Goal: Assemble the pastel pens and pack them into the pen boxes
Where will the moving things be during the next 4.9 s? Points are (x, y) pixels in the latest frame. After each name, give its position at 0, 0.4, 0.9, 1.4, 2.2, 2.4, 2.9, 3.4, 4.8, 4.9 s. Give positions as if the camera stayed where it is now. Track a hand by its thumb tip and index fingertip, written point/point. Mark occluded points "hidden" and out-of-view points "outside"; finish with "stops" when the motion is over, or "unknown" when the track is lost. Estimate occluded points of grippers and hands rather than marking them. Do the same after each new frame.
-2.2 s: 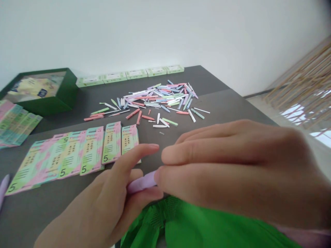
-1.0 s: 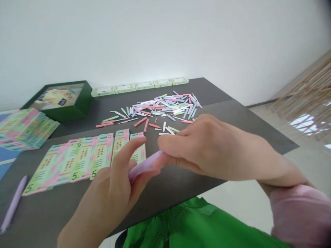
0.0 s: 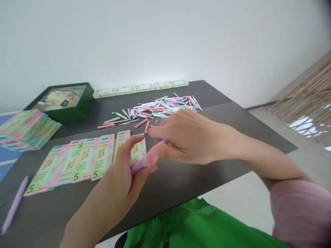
lavender pen: (142, 163) (139, 165) (142, 164) (139, 167) (143, 169) (139, 174) (142, 171) (146, 180) (140, 171) (138, 173)
left hand: (147, 165)/(144, 140) (144, 167)/(138, 140) (140, 168)/(142, 153) (137, 173)/(138, 154) (140, 170)/(142, 155) (138, 177)/(140, 155) (144, 173)/(142, 158) (148, 180)/(146, 167) (138, 160)/(145, 174) (137, 162)/(145, 180)
right hand: (148, 150)/(159, 144) (153, 146)/(160, 147) (160, 148)/(155, 155) (149, 157)/(140, 162) (148, 164)/(142, 150) (154, 163)/(149, 162) (145, 167)/(145, 163) (156, 174)/(156, 171) (121, 156)/(132, 145) (118, 156)/(132, 155)

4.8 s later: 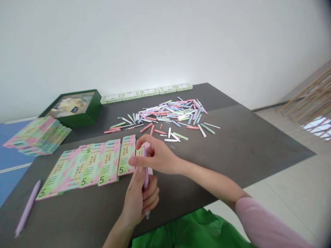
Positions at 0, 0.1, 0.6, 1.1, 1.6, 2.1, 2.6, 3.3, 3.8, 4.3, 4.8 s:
lavender pen: (146, 179) (145, 181) (138, 169) (138, 173) (140, 175) (139, 171) (136, 177) (136, 178) (135, 178) (140, 172) (168, 159)
left hand: (144, 167)/(151, 182) (143, 169)/(151, 188) (111, 202)/(147, 182) (95, 215)/(144, 189) (135, 187)/(149, 184) (109, 231)/(144, 171) (116, 229)/(140, 177) outside/(149, 183) outside/(143, 186) outside/(151, 180) (79, 216)/(108, 184)
right hand: (128, 164)/(138, 152) (125, 164)/(138, 162) (139, 124)/(150, 135) (135, 137)/(147, 141) (118, 145)/(128, 151) (139, 128)/(141, 142) (131, 136)/(133, 152) (136, 135)/(137, 150) (134, 135)/(137, 148) (145, 126)/(141, 141) (162, 158)/(167, 157)

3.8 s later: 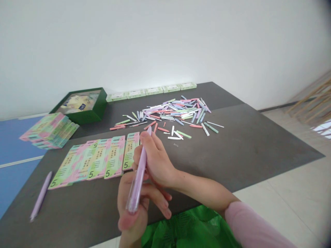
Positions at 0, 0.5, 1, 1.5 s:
lavender pen: (141, 169) (146, 164) (171, 156) (184, 135)
left hand: (111, 238)/(148, 177) (110, 228)/(155, 172) (90, 202)/(115, 176) (109, 199)/(122, 176)
right hand: (140, 131)/(142, 143) (150, 121)/(147, 135) (165, 154)/(169, 154) (196, 111)/(192, 120)

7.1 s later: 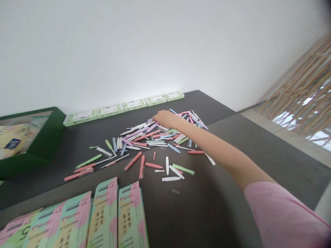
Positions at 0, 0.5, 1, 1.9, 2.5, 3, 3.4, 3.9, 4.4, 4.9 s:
lavender pen barrel: (152, 127) (150, 169) (159, 218) (142, 209) (152, 204) (151, 205) (151, 210) (145, 211) (141, 204) (143, 201)
small clear plastic pen part: (176, 192) (176, 192) (176, 192) (174, 189) (162, 211) (153, 211) hidden hidden hidden hidden
right hand: (159, 122)/(156, 123) (172, 154)/(164, 159) (187, 197)/(168, 185) (173, 192)/(175, 184) (153, 198)/(154, 198) (146, 213)/(150, 211) (134, 244)/(138, 237) (139, 229)/(133, 220) (151, 232)/(143, 225) (150, 223)/(141, 209)

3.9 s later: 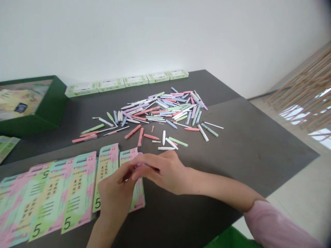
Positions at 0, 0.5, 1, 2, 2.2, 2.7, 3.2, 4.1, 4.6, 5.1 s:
lavender pen barrel: (140, 165) (136, 160) (138, 157) (138, 153) (136, 153) (122, 157) (109, 160) (107, 162) (101, 161) (27, 211)
left hand: (135, 166)/(138, 165) (137, 165)/(137, 163) (132, 164)/(137, 162) (136, 165)/(138, 162) (133, 165)/(136, 159) (136, 166)/(137, 163) (111, 153)/(109, 157) (103, 159)/(109, 156) (101, 155)/(105, 158) (56, 183)/(70, 198)
right hand: (133, 173)/(129, 168) (143, 174)/(137, 173) (142, 169)/(136, 161) (140, 162)/(136, 163) (137, 163)/(132, 161) (133, 166)/(128, 164) (126, 177)/(126, 170) (109, 178)/(113, 180) (108, 173)/(108, 173) (103, 199)/(106, 194)

